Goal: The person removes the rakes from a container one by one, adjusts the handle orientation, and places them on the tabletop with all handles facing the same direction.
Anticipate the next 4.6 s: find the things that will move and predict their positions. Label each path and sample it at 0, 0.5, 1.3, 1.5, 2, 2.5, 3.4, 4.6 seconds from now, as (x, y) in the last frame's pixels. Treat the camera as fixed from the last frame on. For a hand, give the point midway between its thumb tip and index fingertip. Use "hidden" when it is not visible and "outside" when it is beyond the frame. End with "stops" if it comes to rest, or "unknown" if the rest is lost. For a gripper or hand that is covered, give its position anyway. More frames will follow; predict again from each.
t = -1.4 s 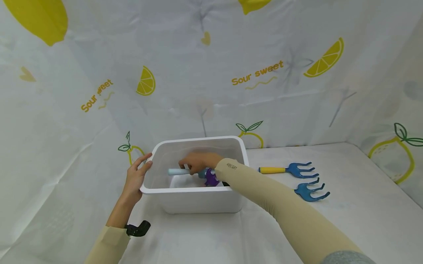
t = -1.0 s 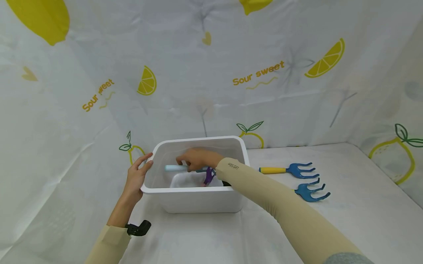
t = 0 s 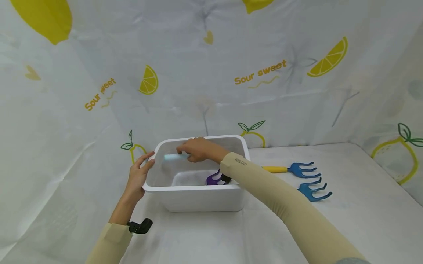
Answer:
light blue toy rake: (190, 156) (190, 148) (207, 140) (217, 140) (255, 145) (281, 154) (304, 180) (307, 216)
right hand: (188, 157) (188, 149) (205, 139) (216, 141) (249, 147) (273, 155) (296, 181) (298, 217)

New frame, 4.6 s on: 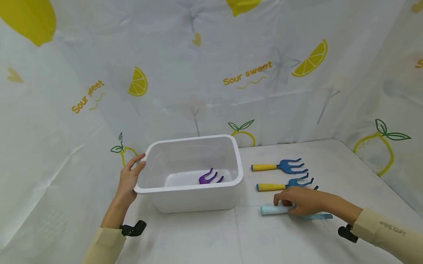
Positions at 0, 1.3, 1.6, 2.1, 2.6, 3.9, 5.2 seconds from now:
right hand: (287, 212) (285, 211) (281, 196) (277, 168) (259, 157) (217, 153) (196, 154)

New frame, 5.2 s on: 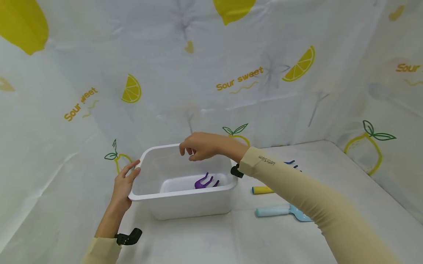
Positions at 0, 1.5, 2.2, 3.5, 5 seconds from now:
right hand: (191, 158) (185, 166) (190, 169) (178, 193) (185, 199)

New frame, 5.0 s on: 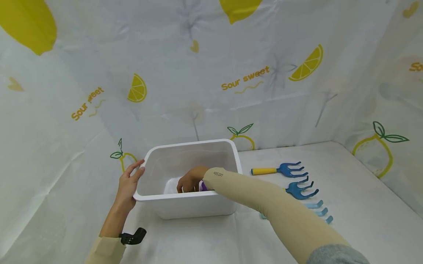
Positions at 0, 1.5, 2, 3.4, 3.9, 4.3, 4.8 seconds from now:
purple toy rake with pink handle: (201, 188) (200, 187) (193, 183) (188, 168) (193, 156) (205, 151) (225, 147)
right hand: (189, 199) (194, 194) (187, 187) (182, 171) (188, 157) (197, 152) (217, 149)

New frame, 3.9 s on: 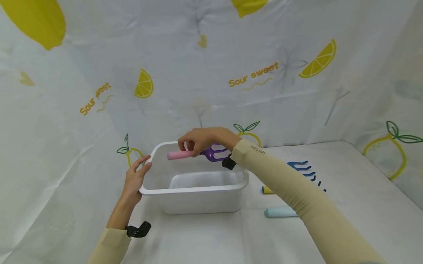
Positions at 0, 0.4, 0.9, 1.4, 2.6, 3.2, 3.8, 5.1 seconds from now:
purple toy rake with pink handle: (199, 153) (211, 149) (232, 146) (254, 146) (308, 147) (337, 152) (346, 161) (344, 167)
right hand: (193, 154) (203, 150) (223, 147) (243, 149) (295, 150) (324, 154) (336, 164) (334, 169)

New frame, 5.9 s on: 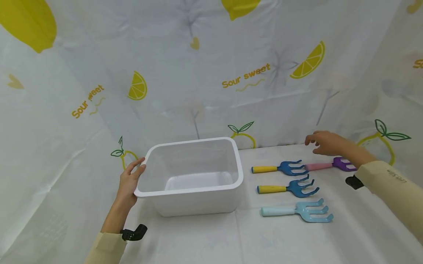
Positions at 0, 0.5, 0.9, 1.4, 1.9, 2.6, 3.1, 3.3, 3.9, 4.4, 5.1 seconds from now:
right hand: (316, 151) (285, 142) (259, 141) (231, 142) (206, 147) (187, 157) (186, 163) (188, 163) (188, 169) (186, 176) (190, 189)

